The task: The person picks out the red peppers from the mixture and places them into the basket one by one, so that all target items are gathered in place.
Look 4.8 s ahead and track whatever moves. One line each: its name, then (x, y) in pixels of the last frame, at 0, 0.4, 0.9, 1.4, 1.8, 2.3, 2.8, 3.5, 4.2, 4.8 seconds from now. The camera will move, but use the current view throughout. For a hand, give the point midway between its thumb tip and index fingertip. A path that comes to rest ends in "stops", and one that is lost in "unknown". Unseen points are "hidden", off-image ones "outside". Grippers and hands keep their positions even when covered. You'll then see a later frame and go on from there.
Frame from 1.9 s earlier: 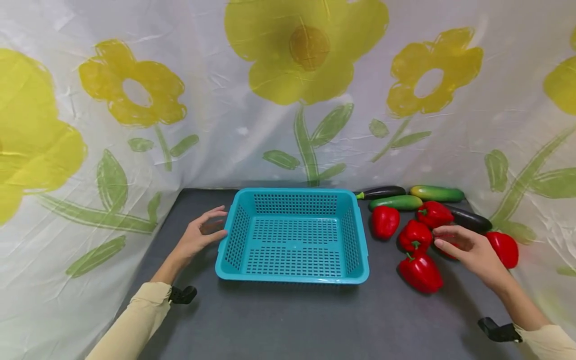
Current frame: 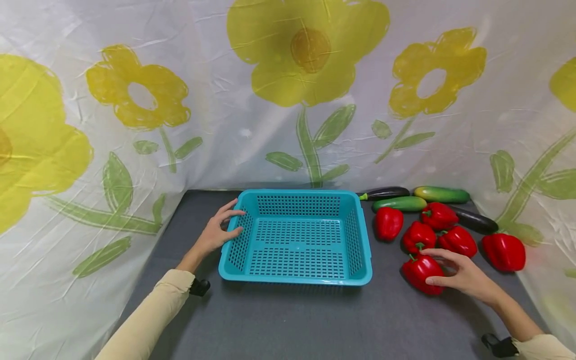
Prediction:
red bell pepper: (424, 274) (423, 274) (429, 268) (428, 249) (416, 240) (410, 230) (392, 220) (370, 213) (355, 208) (341, 207)
right hand: (411, 262) (410, 261) (416, 256) (415, 239) (405, 229) (393, 217) (380, 210) (362, 204) (347, 200) (331, 198)

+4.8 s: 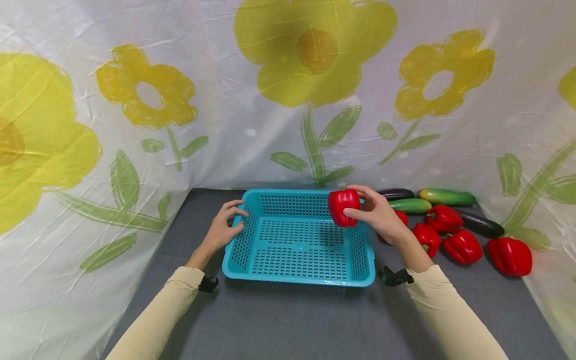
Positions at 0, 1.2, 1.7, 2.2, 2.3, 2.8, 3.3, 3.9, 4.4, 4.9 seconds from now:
red bell pepper: (345, 208) (303, 206) (295, 210) (289, 217) (288, 219) (285, 224) (283, 225) stops
right hand: (335, 199) (294, 197) (287, 201) (282, 208) (280, 210) (277, 215) stops

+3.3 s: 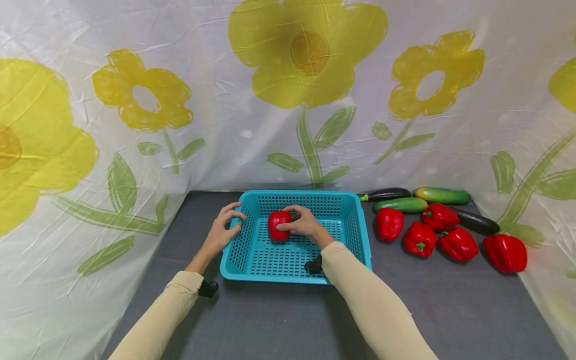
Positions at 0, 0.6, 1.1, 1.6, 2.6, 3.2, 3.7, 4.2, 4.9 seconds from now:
right hand: (271, 217) (272, 217) (270, 216) (271, 218) (273, 217) (276, 216) (285, 212) (296, 209) (319, 204)

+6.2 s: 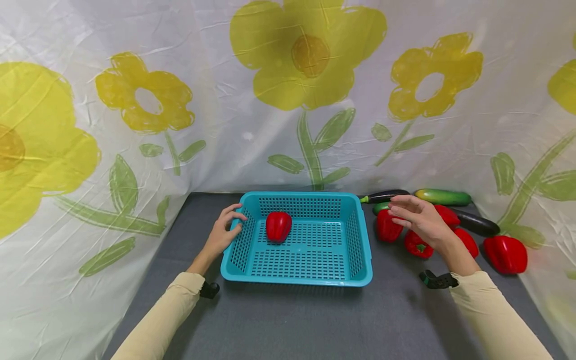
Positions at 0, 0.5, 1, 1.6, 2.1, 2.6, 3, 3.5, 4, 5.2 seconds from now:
red bell pepper: (389, 226) (389, 226) (389, 226) (389, 226) (389, 226) (389, 225) (389, 226) (388, 227) (389, 223) (364, 202)
right hand: (380, 205) (386, 206) (378, 207) (374, 210) (374, 215) (374, 216) (373, 217) (376, 218) (378, 214) (380, 207)

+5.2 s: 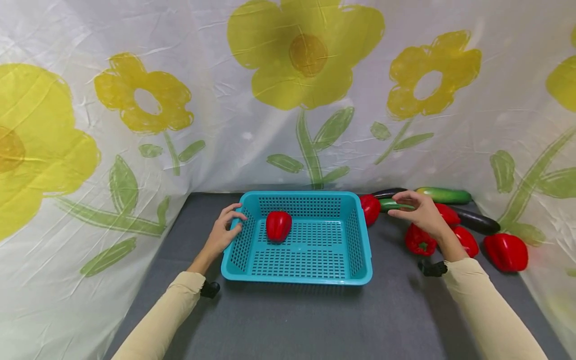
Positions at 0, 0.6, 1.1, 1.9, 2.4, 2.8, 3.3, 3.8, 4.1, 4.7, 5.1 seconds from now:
red bell pepper: (368, 210) (368, 210) (368, 210) (368, 210) (361, 197) (362, 197) (370, 191) (380, 188) (380, 190) (367, 197) (347, 198)
right hand: (379, 206) (370, 204) (360, 194) (349, 193) (350, 195) (352, 194) (361, 188) (371, 185) (371, 186) (360, 193) (342, 190)

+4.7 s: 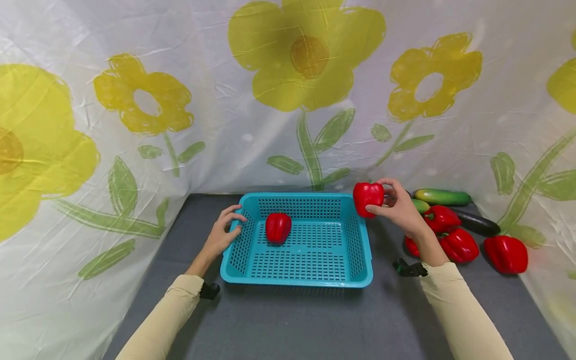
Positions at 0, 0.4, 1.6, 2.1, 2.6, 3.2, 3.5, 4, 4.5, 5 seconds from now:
red bell pepper: (368, 199) (348, 200) (309, 211) (306, 218) (302, 222) (301, 227) stops
right hand: (361, 195) (342, 192) (302, 202) (299, 209) (295, 213) (295, 218) (295, 217) (301, 209) (318, 201) (334, 196)

